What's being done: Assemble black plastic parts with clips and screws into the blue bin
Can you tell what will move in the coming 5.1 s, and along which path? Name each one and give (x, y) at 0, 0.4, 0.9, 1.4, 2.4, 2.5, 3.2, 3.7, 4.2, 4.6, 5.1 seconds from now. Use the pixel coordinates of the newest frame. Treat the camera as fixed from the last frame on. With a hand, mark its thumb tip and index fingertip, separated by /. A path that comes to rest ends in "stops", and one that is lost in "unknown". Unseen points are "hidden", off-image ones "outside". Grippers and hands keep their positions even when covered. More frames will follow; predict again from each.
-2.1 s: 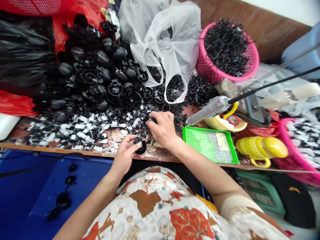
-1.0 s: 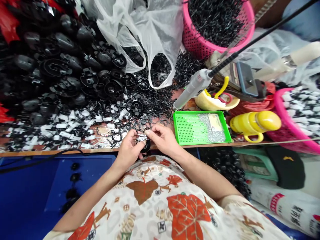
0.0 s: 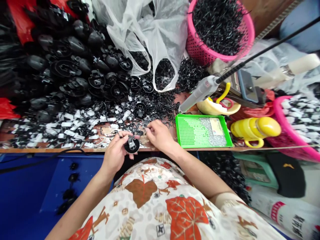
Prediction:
round black plastic housing: (132, 145) (141, 143) (141, 141) (138, 144) (126, 145) (127, 144) (137, 141) (140, 142) (140, 139) stops
thin black plastic clip: (145, 129) (147, 134) (140, 135) (139, 138) hidden hidden hidden hidden hidden hidden hidden
small black plastic cover piece: hidden hidden hidden hidden (138, 131) (141, 128) (156, 133) (141, 139) hidden hidden hidden
left hand: (130, 135)/(131, 134) (138, 133)/(140, 132) (139, 133)/(137, 133) (137, 133)/(137, 135) (121, 134)/(123, 136) (122, 133)/(123, 136) (130, 127)/(138, 132) (133, 129)/(144, 134) (139, 137)/(139, 132) (143, 138)/(140, 132) (143, 140)/(143, 134)
right hand: (146, 129)/(147, 130) (145, 138)/(147, 139) (143, 136)/(142, 134) (141, 143)/(138, 141) (139, 134)/(136, 130) (145, 130)/(143, 126) (153, 137)/(155, 127) (139, 149)/(136, 133) (149, 134)/(144, 123) (150, 133)/(146, 125) (142, 147)/(140, 131)

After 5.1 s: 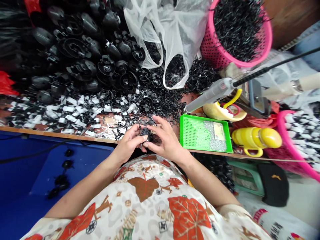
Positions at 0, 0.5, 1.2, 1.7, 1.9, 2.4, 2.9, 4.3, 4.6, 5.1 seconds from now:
round black plastic housing: (146, 135) (145, 137) (143, 137) (143, 136) (144, 138) (145, 138) (149, 144) (158, 136) (158, 136) (155, 138)
grey electric screwdriver: (210, 94) (210, 94) (210, 94) (210, 94) (210, 94) (210, 94) (210, 94) (219, 116) (214, 114) (185, 119)
left hand: (148, 136)/(148, 129) (149, 137)/(147, 132) (145, 136)/(144, 132) (147, 141)/(146, 124) (146, 143)/(149, 126) (151, 142)/(153, 128) (153, 150)/(154, 143) (164, 131)/(156, 128) (163, 131)/(156, 128) (162, 134)/(155, 131)
right hand: (146, 143)/(145, 127) (146, 145)/(143, 129) (157, 133)/(154, 131) (155, 143)/(156, 142) (150, 148)/(152, 136) (151, 135)/(150, 132) (154, 144)/(155, 147) (186, 115)/(185, 107) (180, 116)/(182, 110) (160, 125)/(163, 122)

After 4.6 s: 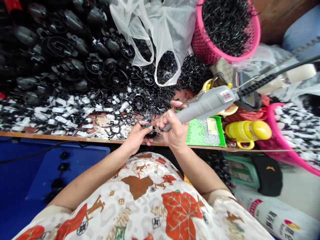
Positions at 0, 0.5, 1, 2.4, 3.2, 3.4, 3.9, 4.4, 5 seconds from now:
round black plastic housing: (151, 133) (149, 135) (170, 132) hidden (171, 134) (171, 134) (168, 131) (168, 132) (149, 144)
grey electric screwdriver: (201, 108) (178, 114) (227, 94) (228, 104) (233, 96) (219, 96) (232, 99) (221, 105) (237, 103)
left hand: (156, 128)/(149, 126) (156, 131)/(149, 128) (173, 122)/(166, 126) unknown
right hand: (169, 111)/(172, 106) (150, 121)/(153, 118) (203, 94)/(205, 89) (197, 106)/(197, 101) (206, 95)/(208, 91) (198, 96)/(200, 95) (205, 96)/(208, 89) (187, 109)/(186, 104) (200, 105)/(199, 101)

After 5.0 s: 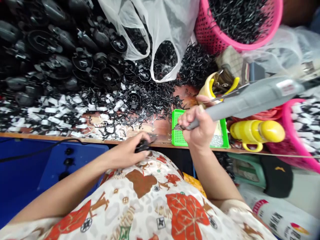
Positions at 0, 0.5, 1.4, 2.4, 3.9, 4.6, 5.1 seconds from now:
grey electric screwdriver: (240, 103) (198, 104) (198, 85) stops
right hand: (195, 106)/(196, 100) (168, 109)/(173, 102) (176, 116)/(179, 111) (140, 127)/(144, 128) (144, 127)/(145, 130) (145, 126)/(145, 130) (141, 133)/(140, 134)

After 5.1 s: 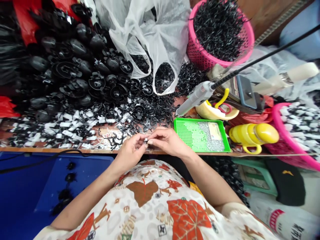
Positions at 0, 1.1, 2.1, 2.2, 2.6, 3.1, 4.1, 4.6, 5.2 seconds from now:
round black plastic housing: (139, 112) (136, 125) (142, 148) (142, 136) (139, 140) (141, 143) (135, 151) (133, 146) (133, 141)
small white and black plastic insert: (146, 141) (145, 120) (141, 143) (140, 132) (138, 135) (138, 139) (132, 145) (130, 141) (128, 136)
left hand: (148, 144)/(150, 138) (137, 133)/(137, 120) (145, 145)/(143, 140) (145, 135)/(141, 131) (142, 139)/(139, 133) (145, 142)/(140, 137) (137, 147)/(134, 142) (134, 142)/(131, 137) (133, 138)/(130, 133)
right hand: (148, 141)/(147, 142) (146, 116)/(147, 118) (156, 139)/(153, 136) (155, 135)/(153, 133) (149, 141)/(142, 141) (141, 149)/(146, 148) (124, 113)/(122, 115) (123, 108)/(126, 107) (140, 117)/(138, 108)

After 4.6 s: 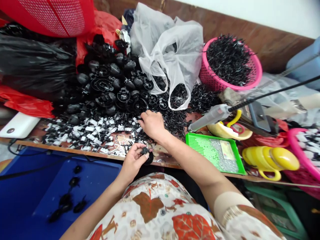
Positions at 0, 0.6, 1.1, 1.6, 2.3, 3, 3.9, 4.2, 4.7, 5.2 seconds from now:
round black plastic housing: (147, 156) (147, 151) (160, 157) (160, 161) (147, 157) (148, 157) (150, 156) (152, 153) (153, 157) (152, 158)
small white and black plastic insert: (145, 151) (145, 146) (158, 152) (159, 156) (147, 155) (147, 155) (150, 154) (151, 151) hidden hidden
thin black plastic clip: hidden (157, 124) (166, 144) (158, 150) hidden hidden hidden hidden hidden hidden
thin black plastic clip: hidden hidden hidden hidden hidden (153, 127) (158, 147) (162, 149) (154, 150) hidden
left hand: (150, 153)/(145, 147) (149, 148)/(146, 143) (163, 155)/(161, 149) (164, 158)/(159, 153) (147, 150)/(147, 148) (146, 147)/(145, 147) (153, 147)/(152, 148) (152, 143)/(149, 144) (154, 145)/(152, 148) (154, 146)/(152, 148)
right hand: (140, 119)/(143, 118) (156, 129)/(156, 121) (168, 144)/(169, 147) (163, 151)/(168, 157) (156, 132)/(154, 129) (155, 126)/(156, 129) (160, 149)/(159, 150) (164, 145)/(165, 147) (155, 153)/(157, 155) (159, 146)/(155, 143)

